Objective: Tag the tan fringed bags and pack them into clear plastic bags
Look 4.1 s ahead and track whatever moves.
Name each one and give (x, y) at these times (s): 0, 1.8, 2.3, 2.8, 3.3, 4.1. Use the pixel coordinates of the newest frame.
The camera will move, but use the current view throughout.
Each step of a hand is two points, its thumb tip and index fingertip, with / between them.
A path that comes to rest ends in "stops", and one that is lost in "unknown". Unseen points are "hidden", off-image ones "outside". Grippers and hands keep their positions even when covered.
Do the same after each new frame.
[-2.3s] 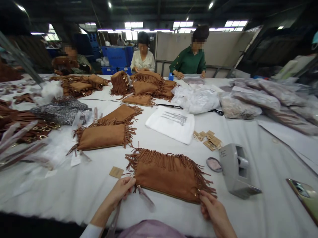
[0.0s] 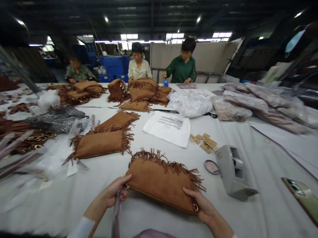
tan fringed suede bag: (163, 183) hidden (162, 208) (171, 189) (166, 185) (164, 186)
kraft paper hang tag: hidden hidden hidden (126, 193) (132, 193) (145, 195)

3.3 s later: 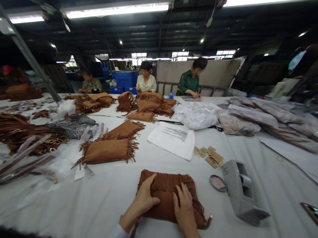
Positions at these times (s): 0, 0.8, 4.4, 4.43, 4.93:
kraft paper hang tag: (137, 198) (151, 197) stops
left hand: (157, 201)/(156, 174) (135, 198)/(135, 187) outside/(152, 226) outside/(151, 224) (152, 219)/(157, 209)
right hand: (175, 193)/(176, 184) (177, 202)/(177, 189) (168, 226)/(164, 223) (169, 225)/(164, 222) (173, 223)/(175, 209)

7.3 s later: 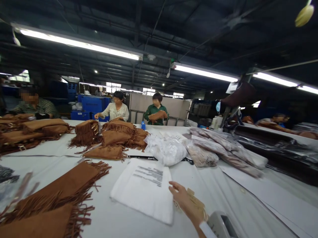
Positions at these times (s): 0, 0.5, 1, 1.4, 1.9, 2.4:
small clear plastic sleeve: hidden hidden (153, 211) outside outside outside

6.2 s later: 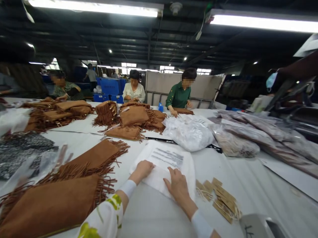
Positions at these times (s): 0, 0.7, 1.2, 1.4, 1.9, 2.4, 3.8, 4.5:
large clear printed plastic bag: (164, 167) (163, 183) outside (153, 202) outside outside outside outside
left hand: (156, 172)/(155, 168) (127, 164)/(125, 161) (94, 234)/(100, 221) outside outside outside outside outside
right hand: (168, 178)/(169, 168) (198, 189)/(203, 189) (196, 213)/(205, 227) outside outside outside outside unknown

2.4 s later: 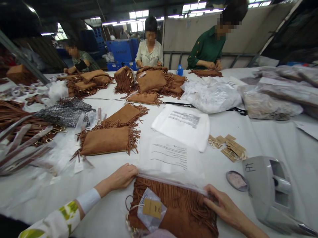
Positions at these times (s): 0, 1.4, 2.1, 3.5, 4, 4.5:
tan fringed suede bag: (171, 209) (171, 209) (171, 209) (167, 199) (167, 203) (165, 201)
kraft paper hang tag: (152, 208) (152, 208) (152, 208) hidden hidden (147, 196)
small clear plastic sleeve: (151, 210) (151, 210) (151, 210) (148, 193) stops
large clear printed plastic bag: (170, 163) (169, 186) (169, 191) (167, 182) (167, 189) (166, 193)
left hand: (133, 176)/(135, 178) (127, 226)/(126, 217) (126, 235)/(133, 215) (131, 200)/(131, 200) (127, 200)/(126, 204) (134, 200)/(130, 206)
right hand: (203, 196)/(206, 199) outside/(219, 231) outside (206, 223)/(202, 215) (206, 223)/(204, 222) (207, 220)/(201, 217)

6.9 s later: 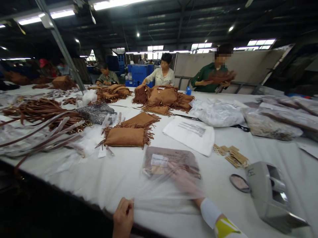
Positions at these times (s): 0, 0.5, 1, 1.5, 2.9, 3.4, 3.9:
tan fringed suede bag: (170, 165) (170, 171) (172, 183) stops
small clear plastic sleeve: (160, 163) (160, 178) stops
large clear printed plastic bag: (168, 180) (166, 186) (177, 211) (171, 203) (168, 200) (169, 197) (172, 199)
left hand: (133, 198)/(133, 203) (132, 206)/(132, 212) (154, 212)/(152, 210) (222, 210)/(216, 194) (163, 229)/(167, 235) (163, 216)/(170, 211) (162, 229)/(170, 220)
right hand: (174, 175)/(165, 169) (178, 187)/(174, 172) outside outside (163, 202)/(165, 198) (181, 223)/(178, 212) (177, 213)/(170, 210)

